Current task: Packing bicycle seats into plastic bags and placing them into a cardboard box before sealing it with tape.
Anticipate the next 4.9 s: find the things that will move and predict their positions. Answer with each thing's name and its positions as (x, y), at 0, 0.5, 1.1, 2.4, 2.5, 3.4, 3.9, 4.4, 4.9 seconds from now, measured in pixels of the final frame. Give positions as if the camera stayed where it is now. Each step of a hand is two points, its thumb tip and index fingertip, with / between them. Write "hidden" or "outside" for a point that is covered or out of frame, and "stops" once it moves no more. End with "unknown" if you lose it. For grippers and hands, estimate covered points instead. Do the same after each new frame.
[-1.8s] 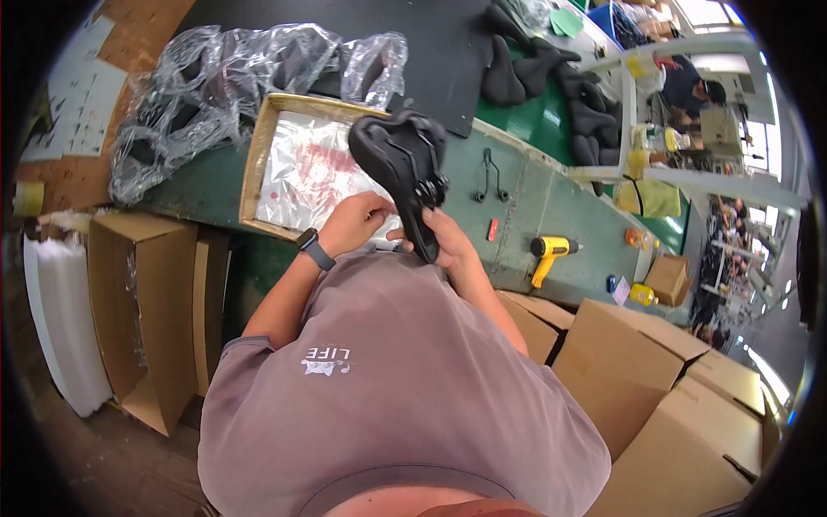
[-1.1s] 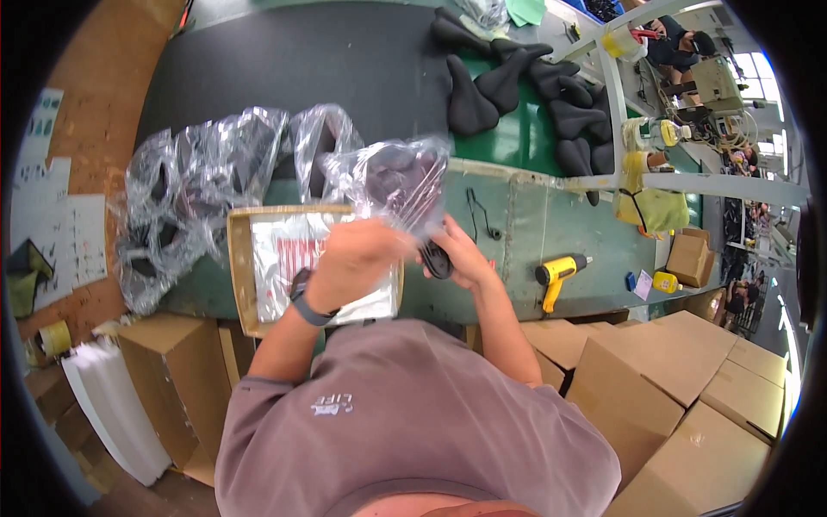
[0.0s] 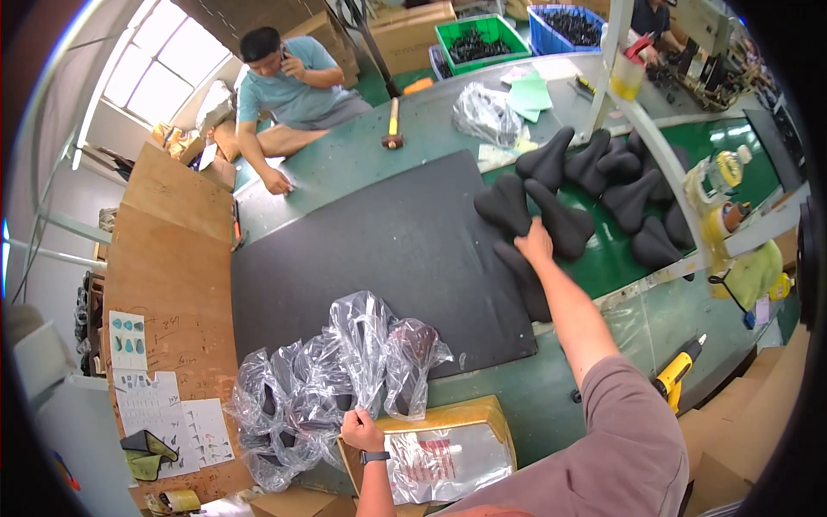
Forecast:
black bicycle seat: (362, 346) (360, 364) (362, 355) (362, 355) (362, 355) hidden hidden hidden hidden
black bicycle seat: (507, 207) (541, 267) (541, 267) (563, 365) (540, 469) outside outside (549, 492) (466, 471)
clear plastic bag: hidden hidden hidden hidden hidden outside (437, 461) (442, 436) (426, 497)
left hand: (358, 407)/(363, 421) (366, 406)/(363, 404) (442, 505)/(429, 496) (464, 482)/(463, 470) (463, 493)/(461, 483) (439, 509)/(426, 494) (493, 456)/(486, 451) (475, 443)/(476, 439) outside
right hand: (519, 237)/(533, 220) (599, 345)/(599, 333) (513, 306)/(526, 267) (595, 425)/(566, 422) (539, 515)/(529, 499) outside outside outside/(551, 500) (487, 490)/(489, 461)

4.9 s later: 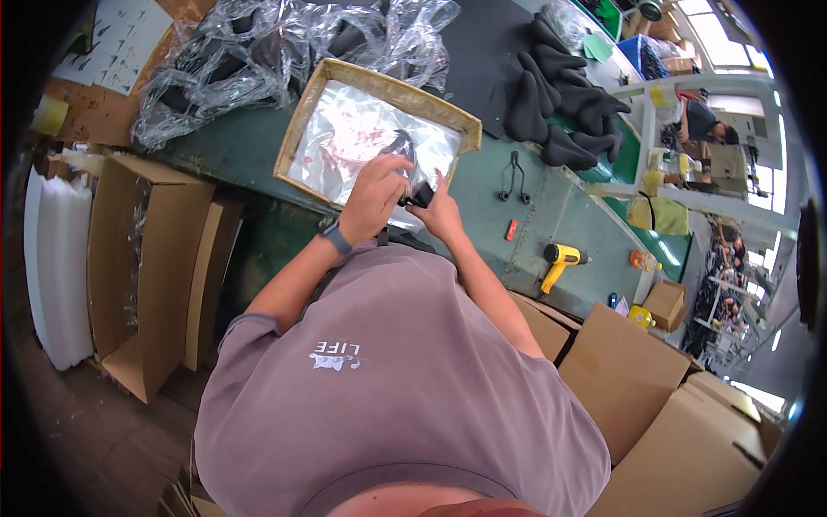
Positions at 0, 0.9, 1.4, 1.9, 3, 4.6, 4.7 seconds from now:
clear plastic bag: (381, 153) (415, 23) (415, 23) (415, 23) hidden hidden hidden
black bicycle seat: (566, 150) (566, 150) (557, 161) (547, 180) (546, 224) (375, 15) (377, 5)
clear plastic bag: hidden (387, 151) (387, 151) (387, 151) (376, 151) (366, 2) outside
left hand: (402, 185)/(405, 183) (363, 85)/(358, 84) (407, 128)/(406, 125) (487, 136)/(491, 119) (429, 182)/(419, 178) outside outside
right hand: (412, 205)/(440, 170) (556, 150)/(573, 137) (571, 184)/(580, 179) (537, 201)/(505, 196) (499, 247)/(503, 239) (528, 144)/(532, 143) (534, 146)/(541, 146)

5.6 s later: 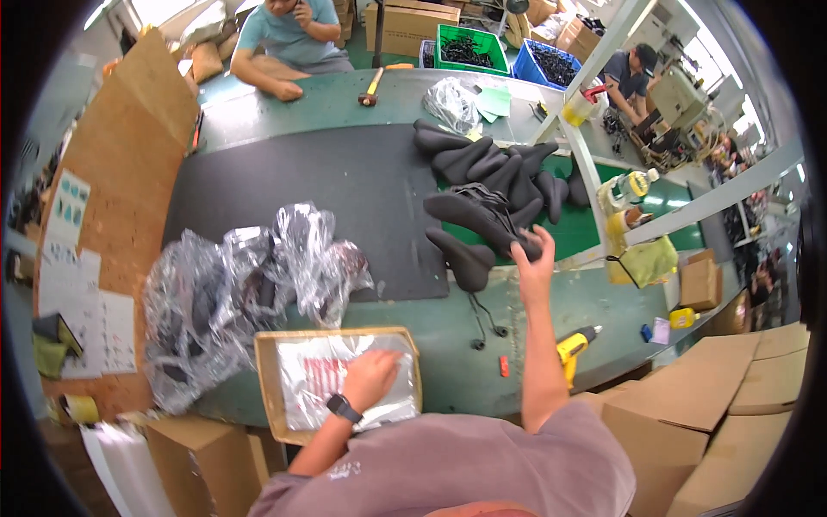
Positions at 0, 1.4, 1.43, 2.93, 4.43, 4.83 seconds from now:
black bicycle seat: (481, 220) (417, 449) (420, 444) (453, 379) stops
black metal wire tool with round ends: (485, 322) hidden hidden (461, 390) (453, 371) (459, 377)
left hand: (395, 367)/(400, 354) (381, 405)/(386, 393) (377, 392)/(386, 384) (449, 390)/(474, 396) stops
right hand: (503, 250)/(523, 227) (466, 450)/(413, 472) (467, 446)/(414, 471) (457, 384)/(467, 372) (449, 367)/(459, 360) (454, 370)/(465, 362)

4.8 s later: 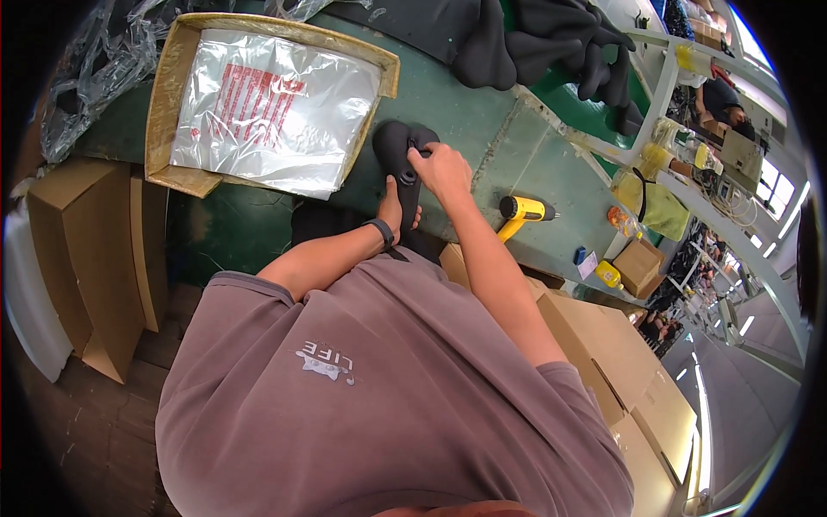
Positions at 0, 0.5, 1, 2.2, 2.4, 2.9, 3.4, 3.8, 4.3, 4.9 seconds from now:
black bicycle seat: (403, 162) (406, 159) (402, 150) (404, 198) (384, 173) (315, 93) (298, 117) (213, 55) outside outside
clear plastic bag: (277, 112) (277, 112) (277, 112) (268, 107) (268, 108) (218, 137) (180, 205) (215, 60) outside outside
black bicycle seat: (483, 53) (483, 53) (483, 53) (483, 53) (483, 53) (483, 53) (483, 53) (483, 53) (508, 48) (523, 64)
black metal wire tool with round ends: (413, 165) (414, 194) (452, 116) (461, 122) stops
left hand: (388, 176)/(416, 199) (384, 174)/(411, 195) (380, 156)/(404, 179) (329, 136)/(327, 137) (313, 134)/(317, 134) (247, 137)/(256, 141) (253, 257)/(254, 254) (207, 130)/(212, 100) outside (288, 120)/(295, 98)
right hand: (415, 152)/(428, 152) (415, 182)/(430, 179) (449, 107)/(468, 96) (396, 214)/(394, 217) (363, 215)/(370, 199) (306, 148)/(301, 139) (297, 195)/(363, 124) (265, 192)/(273, 167) (486, 67)/(501, 62) (535, 84)/(555, 87)

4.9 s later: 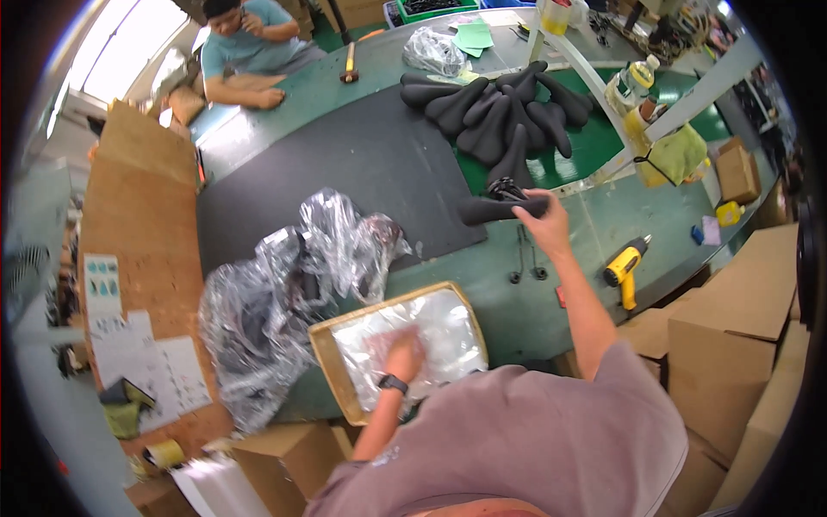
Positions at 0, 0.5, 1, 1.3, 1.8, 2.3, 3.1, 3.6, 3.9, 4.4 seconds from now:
black bicycle seat: (501, 207) (461, 336) (423, 358) (450, 390) (447, 396) (456, 382) (504, 377) (547, 358) (452, 354) (441, 359)
clear plastic bag: (407, 343) (407, 343) (407, 343) (407, 343) (407, 343) (407, 343) (407, 343) (404, 351) (390, 382) (402, 386)
left hand: (422, 346)/(415, 331) (413, 338)/(415, 322) (505, 452)/(512, 435) (380, 397)/(352, 380) (406, 381)/(398, 358) (356, 345)/(351, 330) (421, 310)/(421, 310) (445, 337)/(441, 337) (458, 377)/(449, 370) (422, 426)/(428, 419)
right hand: (518, 210)/(530, 193) (526, 359)/(510, 352) (484, 376)/(455, 374) (483, 415)/(440, 425) (488, 430)/(461, 453) (496, 413)/(455, 426) (535, 427)/(510, 440) (540, 402)/(548, 383) (471, 390)/(463, 377) (471, 400)/(474, 344)

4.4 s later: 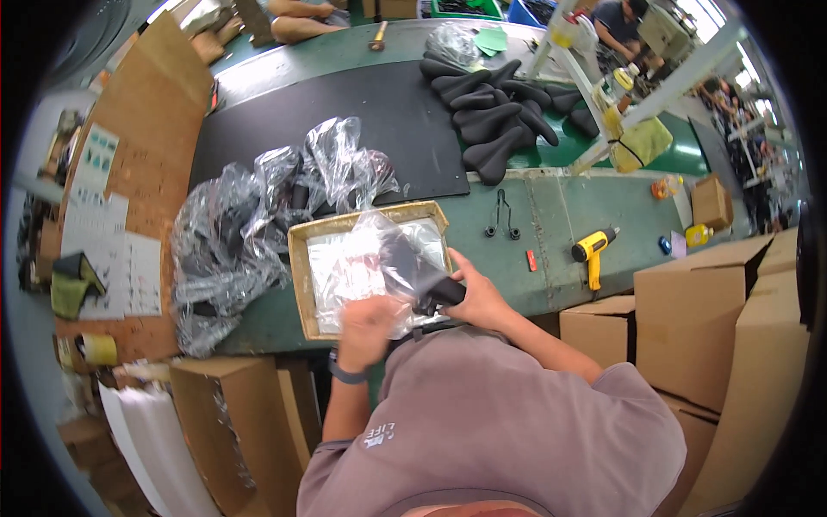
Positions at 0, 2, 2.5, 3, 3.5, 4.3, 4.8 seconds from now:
black bicycle seat: (494, 155) (447, 239) (438, 260) (471, 256) (532, 276) (395, 257) (395, 297)
clear plastic bag: hidden (340, 300) (340, 300) (340, 300) (376, 270) (352, 282) (347, 306)
left hand: (397, 304)/(403, 301) (484, 293)/(485, 242) (497, 327)/(497, 295) (405, 254)/(389, 228) (430, 274)/(423, 275) (393, 292)/(397, 288) (366, 321)/(367, 314)
right hand: (443, 310)/(452, 252) (487, 272)/(453, 321) (515, 275)/(475, 295) (494, 281)/(455, 320) (516, 315)/(517, 323) (410, 284)/(406, 284) (429, 314)/(420, 260)

